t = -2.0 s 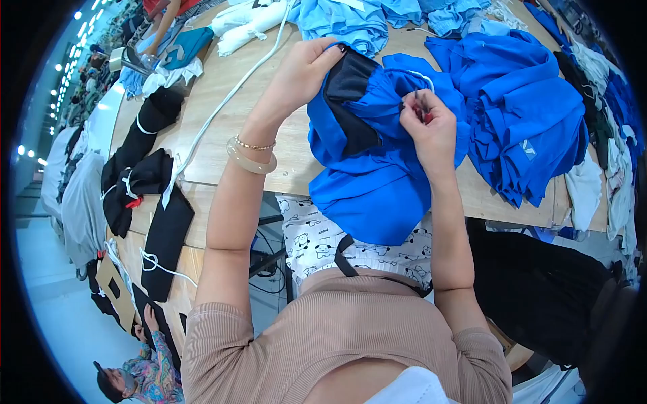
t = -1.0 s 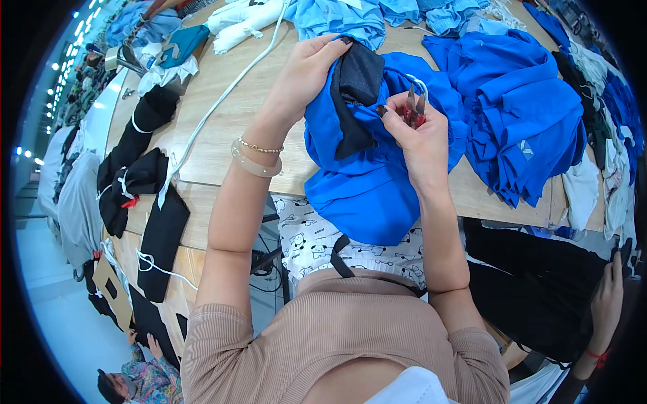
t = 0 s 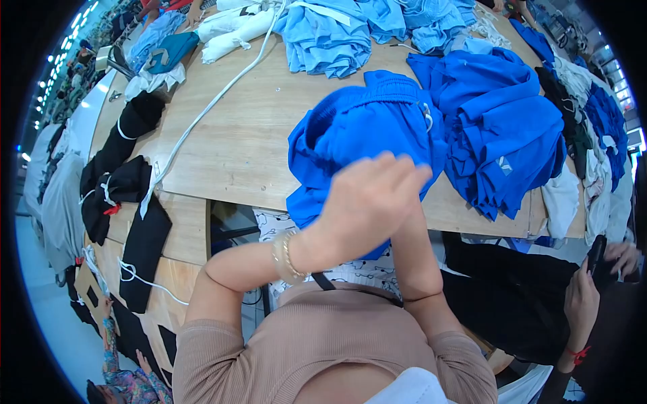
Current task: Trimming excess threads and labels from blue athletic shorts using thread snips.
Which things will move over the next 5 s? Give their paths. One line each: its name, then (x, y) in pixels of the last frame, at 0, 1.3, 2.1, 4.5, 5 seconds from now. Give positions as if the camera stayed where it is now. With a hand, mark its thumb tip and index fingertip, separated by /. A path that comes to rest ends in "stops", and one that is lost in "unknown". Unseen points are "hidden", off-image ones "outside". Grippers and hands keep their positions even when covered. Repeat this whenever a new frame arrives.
blue athletic shorts with white drawstring: (364, 146) (369, 165) (368, 166) (367, 166) (360, 164)
left hand: (403, 182)/(414, 167) (360, 120)/(361, 120) (357, 123)/(363, 122) (359, 122)/(362, 122) (351, 119)/(354, 120)
right hand: (395, 137)/(385, 114) (381, 137)/(392, 107) (382, 139)/(395, 109) (393, 146)/(415, 117) (429, 171)/(434, 168)

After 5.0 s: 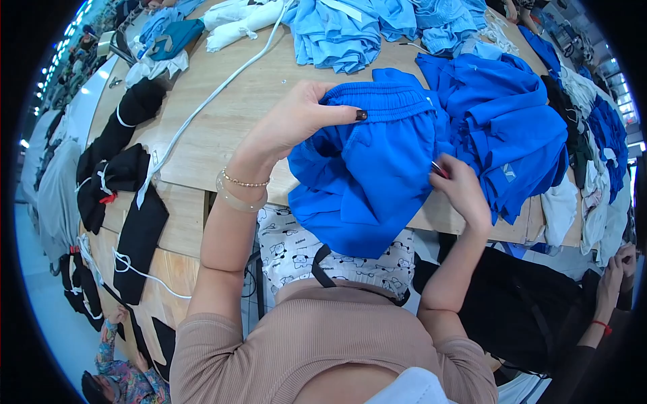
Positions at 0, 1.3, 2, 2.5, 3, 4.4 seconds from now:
red-handled thread snips: (441, 170) (413, 166) (412, 165) (412, 163) (407, 161) (454, 133)
left hand: (363, 117)/(364, 118) (379, 132)/(380, 126) (383, 127)/(380, 128) (383, 124)/(384, 126) (386, 123)/(388, 125) (330, 131)/(332, 123)
right hand: (433, 172)/(438, 170) (402, 176)/(393, 163) (404, 173)/(391, 174) (401, 167)/(390, 171) (411, 151)/(391, 168) (427, 134)/(432, 103)

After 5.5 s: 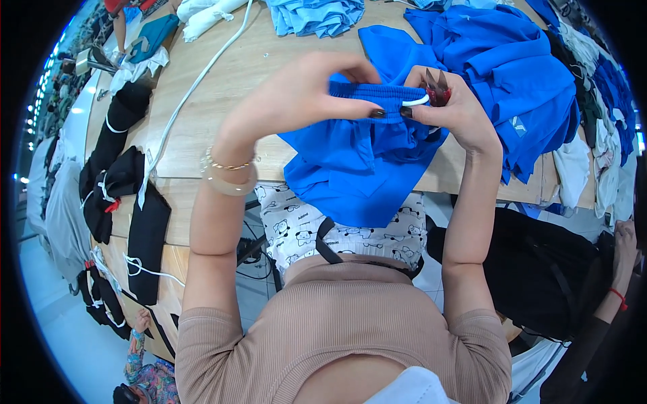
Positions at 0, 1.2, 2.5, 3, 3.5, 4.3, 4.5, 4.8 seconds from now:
red-handled thread snips: (438, 91) (434, 96) (424, 142) (427, 143) (425, 143) (419, 145) (423, 142) (442, 136)
left hand: (362, 106)/(368, 79) (371, 126)/(364, 119) (387, 117)/(384, 110) (390, 108)/(389, 108) (386, 106)/(372, 113) (390, 104)/(380, 111) (391, 109)/(386, 116) (389, 115)/(384, 119)
right hand: (411, 113)/(410, 103) (402, 114)/(401, 97) (416, 148)/(407, 136) (417, 148)/(412, 134) (417, 151)/(411, 135) (433, 128)/(404, 155) (434, 126)/(411, 151) (452, 122)/(418, 134)

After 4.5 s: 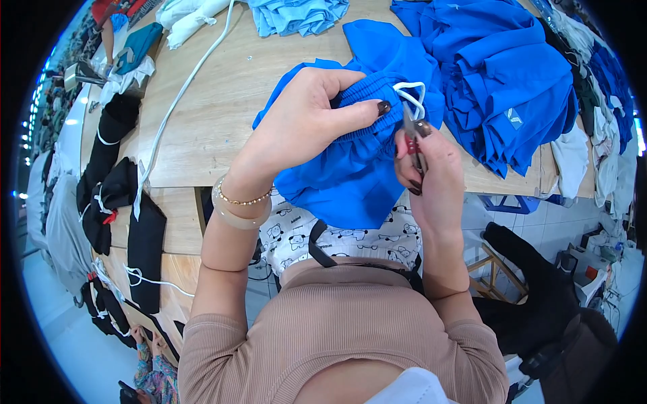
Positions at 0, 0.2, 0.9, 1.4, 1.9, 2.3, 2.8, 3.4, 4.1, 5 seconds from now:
blue athletic shorts with white drawstring: (359, 136) (359, 138) (355, 126) (355, 126) (355, 124) (358, 125) (358, 122) (359, 120) stops
red-handled thread snips: (412, 142) (432, 135) (418, 132) (418, 156) (420, 152) (423, 154) (424, 153) (423, 151) (420, 149) (415, 143)
left hand: (376, 109)/(372, 116) (374, 115)/(370, 119) (366, 130)/(371, 120) (373, 127)/(373, 127) (378, 122)/(371, 132) (380, 127)/(371, 134) (380, 122)/(376, 129) (380, 120)/(378, 126) (380, 117)/(376, 124) (376, 114)/(381, 118)
right hand: (423, 125)/(400, 152) (442, 119)/(407, 134) (409, 138)/(403, 135) (405, 159)/(404, 155) (411, 156)/(408, 149) (411, 159)/(408, 152) (411, 157)/(410, 147) (413, 158)/(407, 143) (409, 155)/(408, 146) (405, 148)/(403, 140)

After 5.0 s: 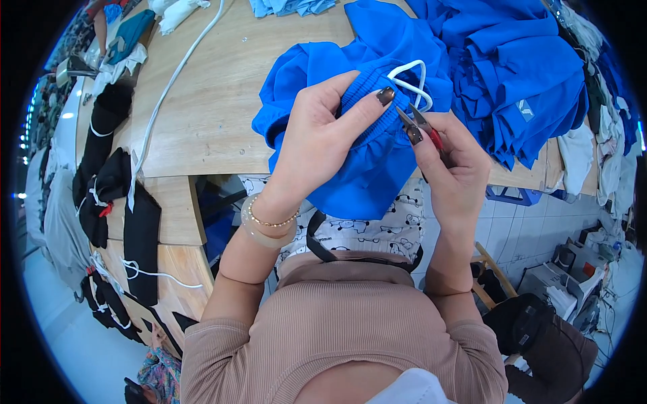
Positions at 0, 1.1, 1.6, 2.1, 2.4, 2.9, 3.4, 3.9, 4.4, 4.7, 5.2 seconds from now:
blue athletic shorts with white drawstring: (361, 101) (359, 100) (360, 99) (359, 101) (358, 101) (357, 100) (363, 100) (361, 101) (367, 113) (364, 114) (361, 121)
red-handled thread snips: (426, 132) (426, 128) (430, 128) (431, 128) (431, 129) (456, 120) (412, 131) (466, 107) (461, 114) (452, 114) (445, 103)
left hand: (384, 98)/(389, 103) (385, 93)/(389, 95) (388, 91)/(388, 99) (383, 96)/(385, 97) (382, 96)/(384, 97) (385, 95)/(385, 102) (393, 100)/(388, 112) (392, 101)/(391, 105) (392, 144)/(388, 131) (379, 147)/(376, 130) (376, 150)/(395, 134)
right hand: (413, 137)/(412, 128) (412, 129)/(407, 124) (413, 129)/(411, 123) (416, 133)/(412, 121) (418, 132)/(416, 130) (420, 116)/(430, 96) (411, 126)/(403, 115) (446, 102)/(430, 108) (424, 117)/(423, 106) (415, 119)/(414, 109) (413, 108)/(408, 101)

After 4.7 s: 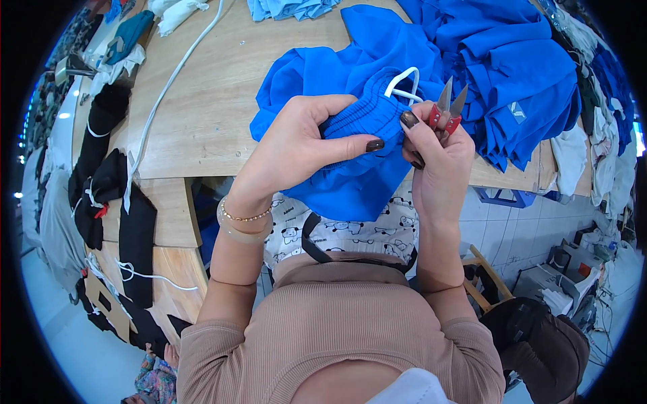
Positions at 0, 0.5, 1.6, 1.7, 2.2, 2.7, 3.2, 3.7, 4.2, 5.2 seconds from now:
red-handled thread snips: (445, 116) (438, 105) (430, 133) (431, 133) (434, 132) (433, 130) (431, 129) (427, 136) (422, 136) (429, 137)
left hand: (374, 148)/(371, 132) (370, 151)/(389, 135) (368, 141)/(397, 93) (368, 142)/(397, 93) (378, 146)/(400, 89) (369, 141)/(399, 89) (370, 144)/(400, 88) (377, 149)/(403, 94) (386, 152)/(414, 97) (383, 148)/(412, 96)
right hand: (409, 121)/(408, 111) (407, 110)/(402, 104) (422, 138)/(428, 129) (421, 138)/(427, 129) (418, 136)/(422, 125) (422, 133)/(427, 123) (420, 134)/(424, 124) (438, 117)/(414, 131) (420, 120)/(406, 137) (434, 120)/(422, 136)

